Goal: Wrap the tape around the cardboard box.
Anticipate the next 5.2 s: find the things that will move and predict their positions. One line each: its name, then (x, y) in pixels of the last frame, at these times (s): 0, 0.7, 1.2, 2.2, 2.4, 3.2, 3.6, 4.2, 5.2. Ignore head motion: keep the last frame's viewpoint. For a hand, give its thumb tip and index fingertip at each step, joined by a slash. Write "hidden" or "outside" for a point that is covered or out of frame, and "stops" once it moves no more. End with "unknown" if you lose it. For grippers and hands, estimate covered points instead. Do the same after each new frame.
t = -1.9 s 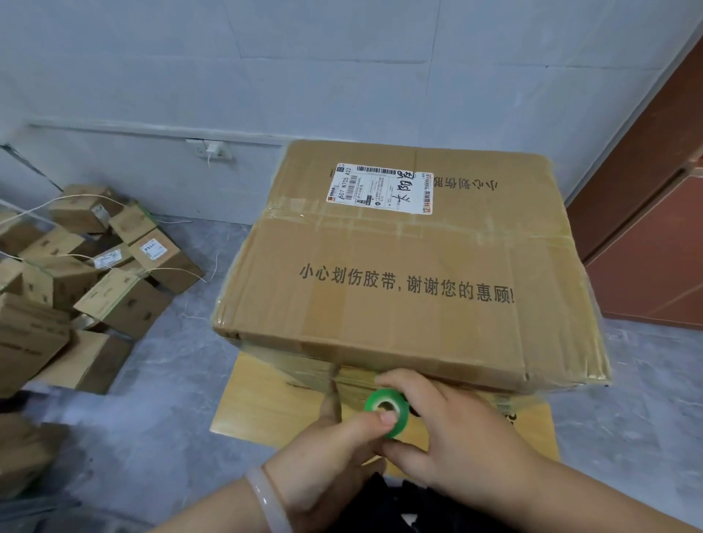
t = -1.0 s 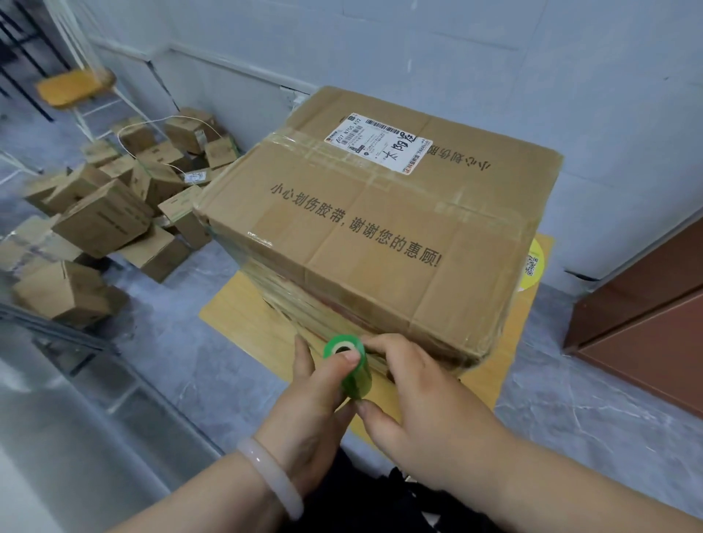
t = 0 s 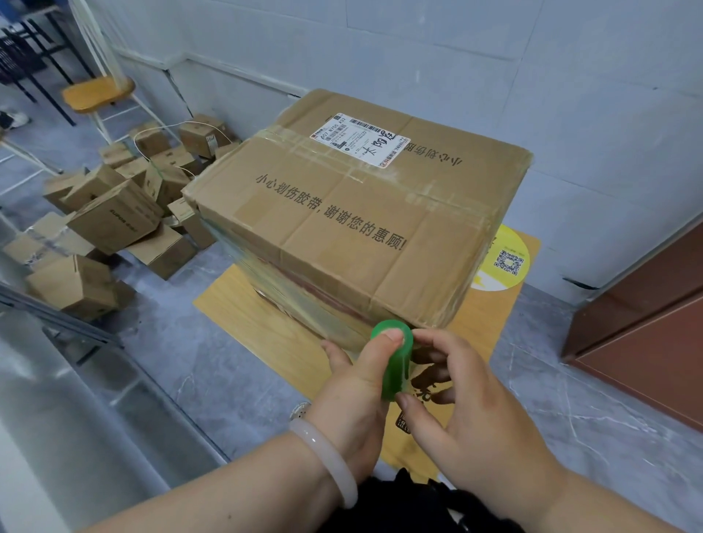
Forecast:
green tape roll: (393, 355) (400, 368) (436, 381) (470, 338) (483, 342) (507, 289) (518, 278) (538, 237) (533, 207)
left hand: (410, 341)/(330, 324) (413, 362)/(323, 326) (454, 394)/(376, 351) (482, 340)/(487, 349) (476, 327)/(488, 347) (524, 291)/(516, 287) (513, 272)/(520, 275) (544, 224)/(535, 233) (542, 174)/(466, 252)
right hand: (397, 404)/(403, 334) (386, 402)/(409, 358) (427, 411)/(443, 373) (456, 359)/(453, 326) (468, 360)/(472, 322) (488, 318)/(505, 281) (513, 302)/(510, 270) (553, 256)/(541, 228) (565, 208)/(522, 200)

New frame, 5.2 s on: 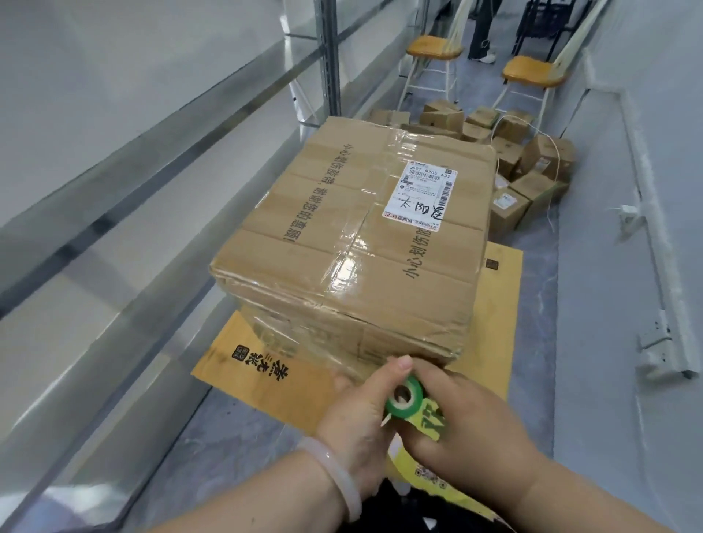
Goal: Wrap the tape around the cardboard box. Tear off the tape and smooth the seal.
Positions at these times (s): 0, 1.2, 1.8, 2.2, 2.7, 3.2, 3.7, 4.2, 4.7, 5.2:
green tape roll: (403, 396) (515, 365) (524, 335) (505, 284) (500, 267) (492, 252) (494, 237) (507, 235) (523, 233) (516, 237)
left hand: (419, 374)/(366, 355) (542, 361)/(404, 373) (554, 321)/(436, 341) (534, 283)/(481, 299) (528, 241)/(457, 287) (514, 241)/(453, 284) (518, 224)/(434, 287) (514, 280)/(495, 280) (508, 228)/(489, 234) (492, 227)/(490, 236)
right hand: (394, 426)/(388, 363) (519, 410)/(500, 370) (525, 368)/(505, 342) (508, 319)/(508, 296) (526, 287)/(498, 263) (515, 275)/(502, 245) (510, 260)/(507, 224) (514, 255)/(497, 221) (527, 246)/(491, 213) (525, 241)/(500, 218)

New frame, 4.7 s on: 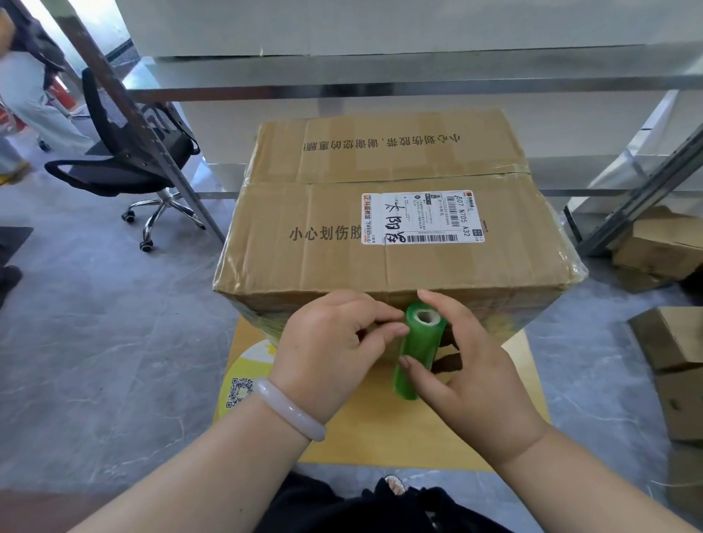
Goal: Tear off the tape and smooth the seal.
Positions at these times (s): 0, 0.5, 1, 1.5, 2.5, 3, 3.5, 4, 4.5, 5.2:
green tape roll: (418, 349) (404, 340) (413, 361) (421, 378) (427, 356) (430, 361) (453, 374) (455, 388) (449, 401) (440, 391)
left hand: (402, 318)/(401, 311) (397, 301)/(396, 311) (399, 312)/(397, 318) (401, 298)/(397, 303) (392, 340)/(377, 340) (401, 325)/(389, 331) (417, 320)/(409, 329) (416, 326)/(416, 333) (418, 328)/(421, 339) (420, 326)/(413, 339)
right hand: (402, 361)/(417, 292) (407, 355)/(418, 308) (415, 346)/(412, 303) (417, 373)/(422, 322) (424, 350)/(408, 300) (427, 354)/(407, 308) (449, 366)/(428, 323) (447, 379)/(425, 339) (446, 396)/(422, 355) (448, 374)/(419, 344)

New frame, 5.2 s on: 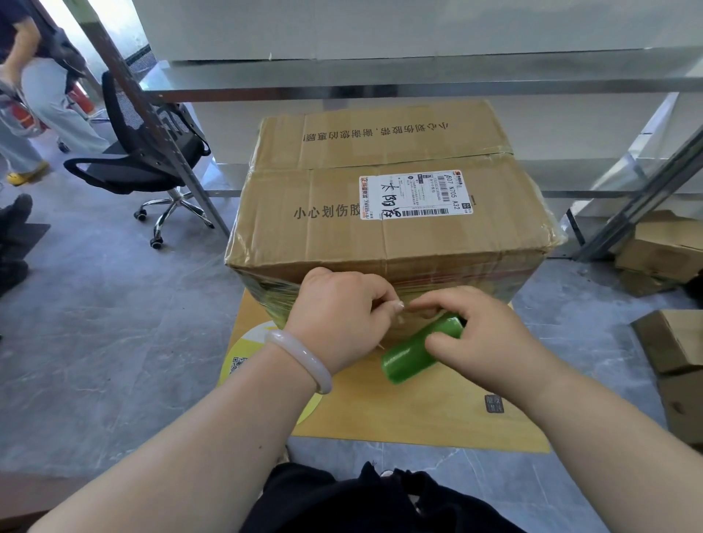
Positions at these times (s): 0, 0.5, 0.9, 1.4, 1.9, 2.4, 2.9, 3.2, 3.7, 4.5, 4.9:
green tape roll: (420, 351) (423, 356) (427, 348) (421, 376) (406, 377) (409, 456) (479, 394) hidden hidden (493, 385) (493, 385)
left hand: (404, 293)/(398, 306) (391, 296)/(392, 314) (385, 283)/(393, 303) (390, 358)/(383, 333) (382, 319)/(376, 319) (392, 292)/(382, 298) (396, 314)/(394, 316) (382, 331)/(384, 329) (389, 321)/(388, 321) (340, 302)/(344, 279) (330, 293)/(327, 296)
right hand: (428, 336)/(401, 308) (400, 307)/(416, 320) (416, 296)/(427, 312) (383, 358)/(389, 330) (374, 349)/(387, 337) (386, 423)/(392, 412) (484, 380)/(484, 374) (466, 381)/(468, 364) (427, 370)/(431, 339) (350, 325)/(349, 320) (350, 330)/(347, 326)

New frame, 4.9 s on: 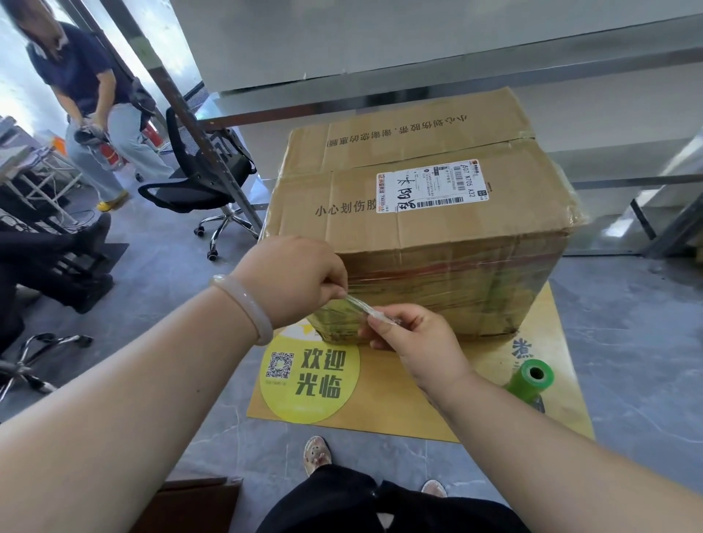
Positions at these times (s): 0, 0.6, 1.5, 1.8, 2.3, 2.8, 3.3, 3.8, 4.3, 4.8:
left hand: (348, 282)/(346, 286) (369, 292)/(362, 296) (375, 301)/(370, 297) (378, 287)/(371, 286) (380, 310)/(383, 313) (395, 269)/(386, 273) (391, 268)/(389, 269) (400, 275)/(418, 247) (399, 274)/(428, 217) (337, 325)/(360, 280)
right hand: (369, 318)/(366, 315) (369, 314)/(366, 314) (373, 321)/(367, 328) (377, 328)/(370, 330) (374, 322)/(368, 323) (382, 314)/(376, 318) (394, 295)/(386, 310) (395, 289)/(402, 323) (387, 299)/(368, 293) (422, 293)/(403, 284)

